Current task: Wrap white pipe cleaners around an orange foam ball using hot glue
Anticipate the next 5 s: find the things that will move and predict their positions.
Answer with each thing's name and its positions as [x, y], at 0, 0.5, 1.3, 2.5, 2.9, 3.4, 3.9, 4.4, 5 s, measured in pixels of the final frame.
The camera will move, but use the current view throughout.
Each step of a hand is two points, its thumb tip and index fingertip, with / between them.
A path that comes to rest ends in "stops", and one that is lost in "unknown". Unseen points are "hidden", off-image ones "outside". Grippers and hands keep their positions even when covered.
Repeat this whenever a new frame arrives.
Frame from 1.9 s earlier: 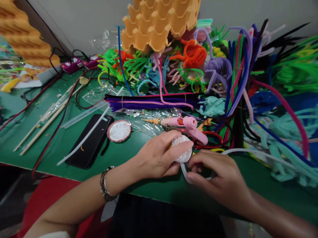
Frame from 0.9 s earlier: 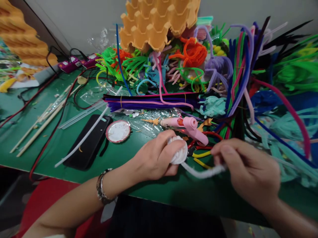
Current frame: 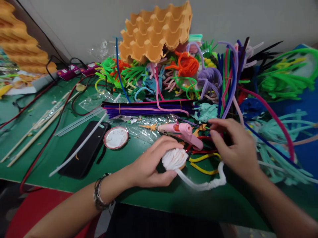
orange foam ball wrapped in white: [174, 159] [171, 162] [161, 137] [161, 137] [162, 138] [162, 139] [160, 140] [160, 140] [161, 143]
white pipe cleaner: [211, 184] [199, 197] [198, 169] [197, 160] [197, 159] [197, 158] [195, 157] [194, 160] [196, 165]
pink hot glue gun: [179, 130] [185, 125] [225, 136] [227, 132] [228, 130] [227, 130] [228, 128] [229, 128] [231, 129]
left hand: [177, 172]/[186, 150] [169, 173]/[185, 153] [163, 147]/[166, 128] [165, 148]/[167, 128] [165, 148]/[166, 129] [165, 149]/[166, 130] [163, 150]/[163, 130] [164, 152]/[162, 132] [168, 156]/[160, 137]
right hand: [209, 131]/[204, 124] [195, 138]/[192, 129] [204, 145]/[217, 146] [215, 140]/[226, 148] [219, 138]/[229, 143] [213, 138]/[225, 141] [217, 138]/[231, 141] [215, 137]/[225, 138] [219, 137]/[233, 143]

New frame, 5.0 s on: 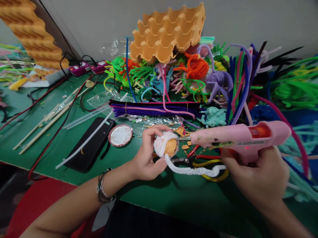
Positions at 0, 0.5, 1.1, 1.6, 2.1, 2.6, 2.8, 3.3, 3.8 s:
orange foam ball wrapped in white: [166, 145] [166, 146] [166, 146] [164, 144] [163, 143] [162, 143] [162, 141] [160, 138] [155, 148]
white pipe cleaner: [201, 171] [202, 176] [203, 180] [203, 180] [203, 181] [203, 182] [201, 181] [199, 180] [191, 179]
pink hot glue gun: [241, 137] [241, 137] [240, 137] [239, 136] [238, 135] [238, 137] [234, 138] [235, 137] [199, 129]
left hand: [172, 159]/[165, 138] [173, 160]/[164, 142] [176, 160]/[162, 144] [174, 158]/[159, 144] [173, 158]/[157, 144] [173, 156]/[156, 144] [172, 154]/[154, 143] [172, 151]/[153, 140] [164, 161]/[154, 143]
right hand: [226, 144]/[242, 151] [231, 146]/[243, 152] [223, 145]/[236, 150] [230, 146]/[238, 150] [231, 146]/[238, 153] [225, 145]/[238, 152] [228, 148]/[241, 159] [217, 146]/[233, 150] [202, 143]/[198, 135]

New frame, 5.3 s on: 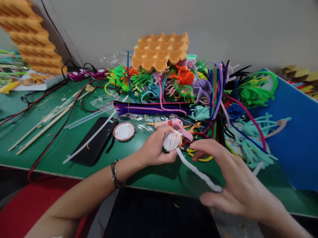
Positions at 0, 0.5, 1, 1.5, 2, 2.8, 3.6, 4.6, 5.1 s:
orange foam ball wrapped in white: [172, 141] [176, 144] [179, 151] [177, 148] [176, 146] [177, 146] [175, 147] [176, 144] [178, 146]
white pipe cleaner: [204, 177] [186, 155] [189, 147] [184, 143] [179, 142] [179, 147] [180, 139] [180, 141] [185, 143]
left hand: [176, 150]/[177, 134] [178, 155]/[185, 140] [182, 156]/[185, 143] [179, 147]/[183, 138] [177, 142]/[183, 138] [178, 154]/[184, 141] [174, 148]/[178, 138] [176, 152]/[183, 142] [176, 152]/[181, 139]
right hand: [196, 197]/[190, 151] [195, 156]/[190, 157] [197, 145]/[192, 144] [191, 142]/[187, 143] [186, 142]/[187, 147] [183, 146]/[182, 147] [186, 139]/[181, 140] [182, 143]/[187, 151] [191, 144]/[190, 148]

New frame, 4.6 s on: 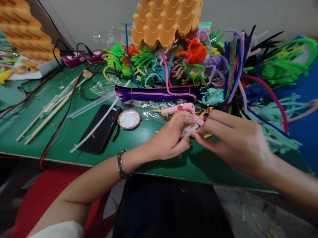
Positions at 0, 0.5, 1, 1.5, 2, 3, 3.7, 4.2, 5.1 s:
orange foam ball wrapped in white: [189, 131] [191, 133] [191, 134] [192, 136] [191, 139] [192, 141] [192, 138] [192, 136] [193, 132]
white pipe cleaner: [194, 128] [201, 128] [199, 128] [199, 128] [197, 131] [197, 132] [194, 133] [199, 127] [199, 123]
left hand: [188, 139]/[198, 128] [189, 139]/[194, 125] [190, 136]/[192, 125] [189, 138]/[187, 124] [189, 140]/[192, 127] [194, 132]/[198, 133] [193, 141]/[198, 130] [187, 136]/[196, 127] [186, 134]/[194, 116]
right hand: [197, 129]/[202, 138] [209, 130]/[208, 134] [208, 130]/[202, 136] [207, 129]/[201, 130] [203, 132]/[198, 133] [201, 131]/[195, 134] [199, 136]/[194, 140] [207, 128]/[198, 128] [203, 136]/[196, 127]

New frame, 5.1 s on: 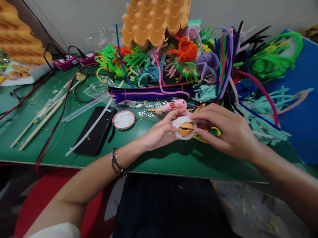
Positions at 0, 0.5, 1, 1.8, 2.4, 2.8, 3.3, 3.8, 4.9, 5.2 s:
orange foam ball wrapped in white: [184, 128] [185, 132] [183, 134] [185, 135] [184, 133] [183, 132] [183, 132] [182, 131] [185, 126] [185, 124]
white pipe cleaner: [189, 119] [188, 124] [188, 120] [207, 120] [208, 119] [208, 118] [208, 117] [207, 117] [224, 111] [226, 112]
left hand: [178, 131]/[185, 113] [181, 128]/[193, 120] [181, 119]/[191, 126] [185, 126]/[196, 121] [184, 124]/[196, 120] [182, 122]/[197, 121] [182, 121]/[196, 120] [183, 121]/[196, 119] [185, 127]/[189, 116] [187, 131]/[188, 113]
right hand: [193, 132]/[187, 123] [184, 141]/[177, 123] [196, 143]/[176, 118] [214, 124]/[212, 135] [206, 135]/[209, 139] [210, 130]/[203, 136] [207, 132]/[202, 135] [212, 132]/[195, 130] [189, 136]/[192, 138] [194, 133]/[193, 130]

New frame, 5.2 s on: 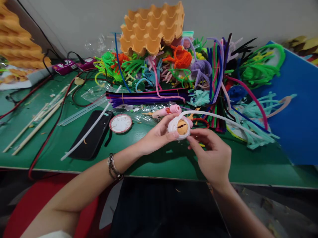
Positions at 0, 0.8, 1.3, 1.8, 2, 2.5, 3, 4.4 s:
left hand: [181, 134]/[183, 117] [184, 137]/[187, 119] [182, 136]/[187, 119] [184, 141]/[187, 121] [183, 141]/[186, 121] [184, 141]/[186, 120] [184, 142]/[185, 121] [184, 141]/[189, 120]
right hand: [188, 137]/[188, 134] [206, 133]/[205, 137] [206, 132]/[203, 127] [246, 131]/[240, 141] [202, 140]/[201, 136] [234, 129]/[230, 147] [200, 143]/[196, 135] [198, 132]/[193, 135]

